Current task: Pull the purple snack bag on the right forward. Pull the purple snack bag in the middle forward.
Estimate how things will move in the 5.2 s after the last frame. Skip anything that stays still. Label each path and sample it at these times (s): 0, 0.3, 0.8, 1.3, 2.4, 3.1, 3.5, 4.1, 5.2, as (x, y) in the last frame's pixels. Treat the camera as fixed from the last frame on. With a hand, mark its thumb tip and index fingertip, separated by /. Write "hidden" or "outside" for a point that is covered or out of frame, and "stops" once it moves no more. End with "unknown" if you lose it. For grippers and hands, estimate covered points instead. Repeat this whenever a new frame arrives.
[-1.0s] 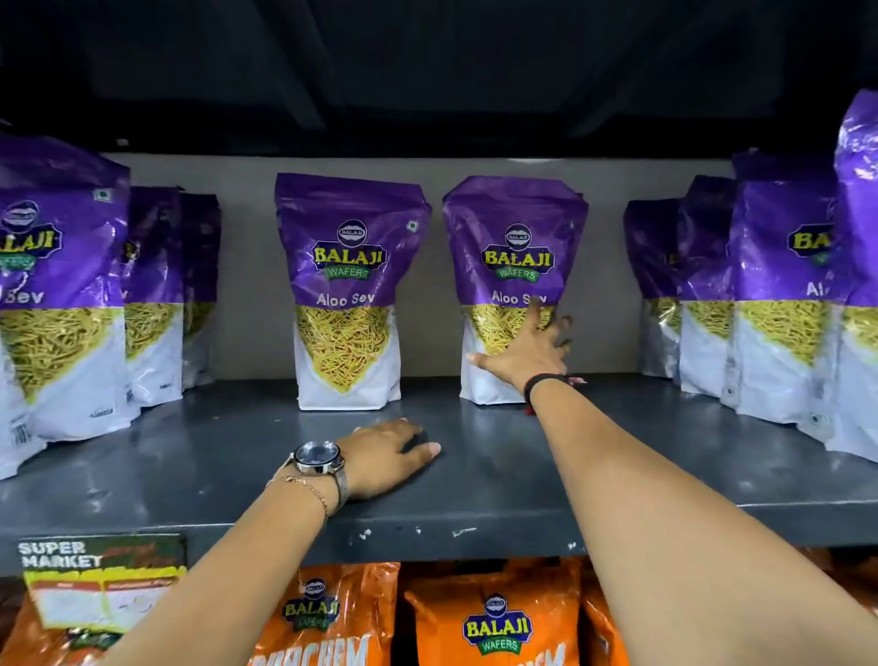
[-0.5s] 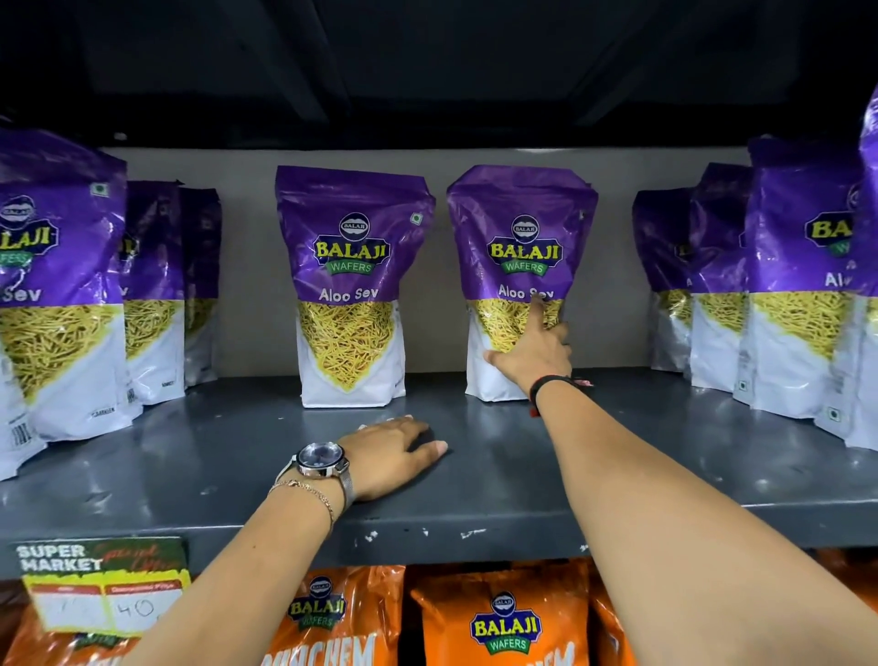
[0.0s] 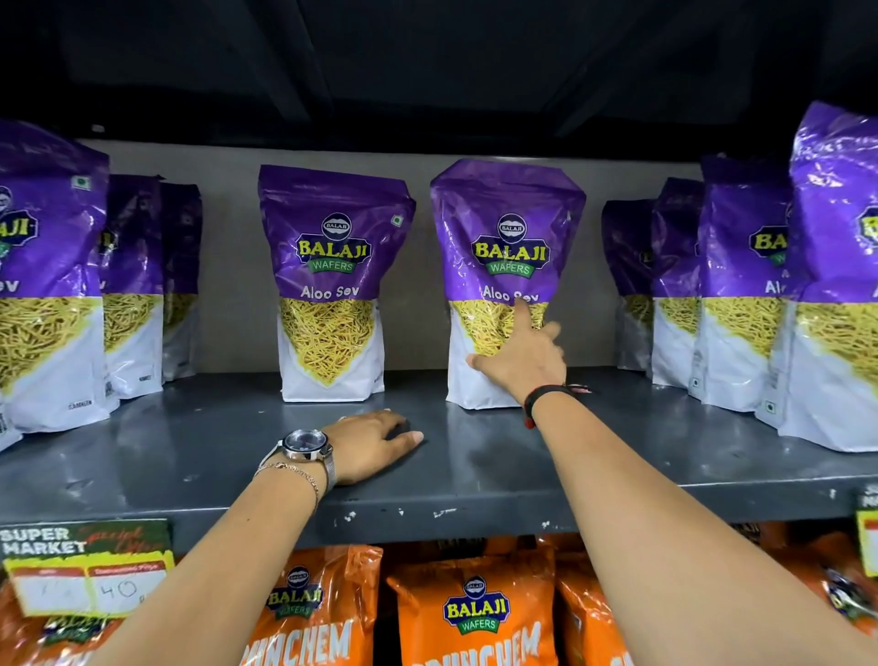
purple Balaji Aloo Sev snack bag: (503, 282) (513, 282) (538, 284) (549, 284) stops
purple Balaji Aloo Sev snack bag: (332, 283) (332, 283) (332, 283) (332, 283) (332, 283) (334, 284) (337, 283) (329, 284) (297, 286)
left hand: (424, 431)/(412, 416) (424, 433)/(411, 417) (423, 432)/(409, 416) (421, 431)/(403, 421) (241, 433)/(246, 425) (246, 430)/(248, 423) (245, 430)/(251, 417) (235, 433)/(241, 423) (237, 433)/(242, 430)
right hand: (472, 356)/(522, 296) (477, 366)/(530, 298) (491, 379)/(559, 299) (494, 388)/(574, 299) (277, 330)/(308, 272) (286, 350)/(336, 283) (287, 354)/(338, 285) (266, 378)/(331, 284) (203, 405)/(294, 280)

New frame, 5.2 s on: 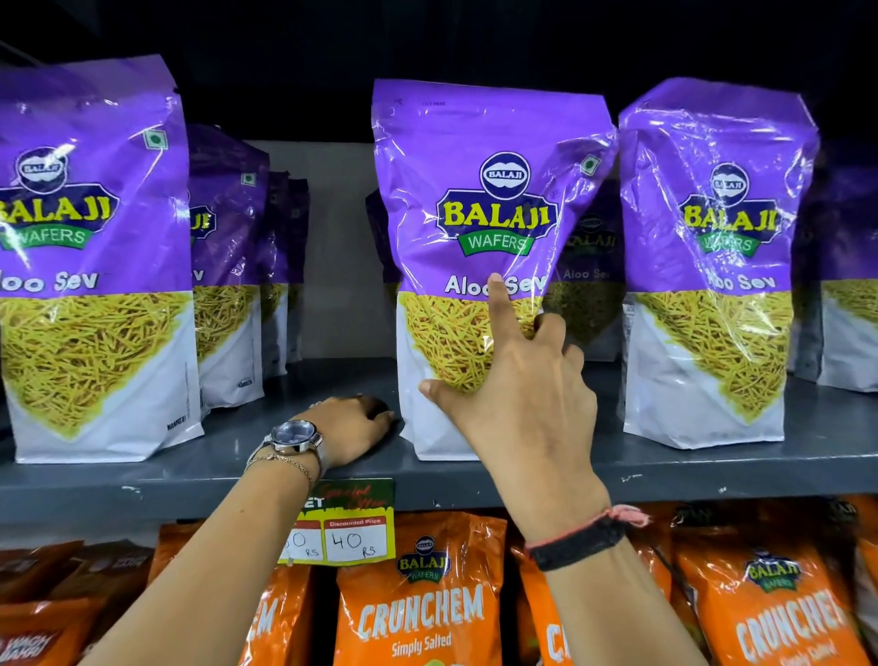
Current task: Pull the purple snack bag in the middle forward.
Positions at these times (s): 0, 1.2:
right hand: (419, 378)/(493, 264) (416, 391)/(464, 284)

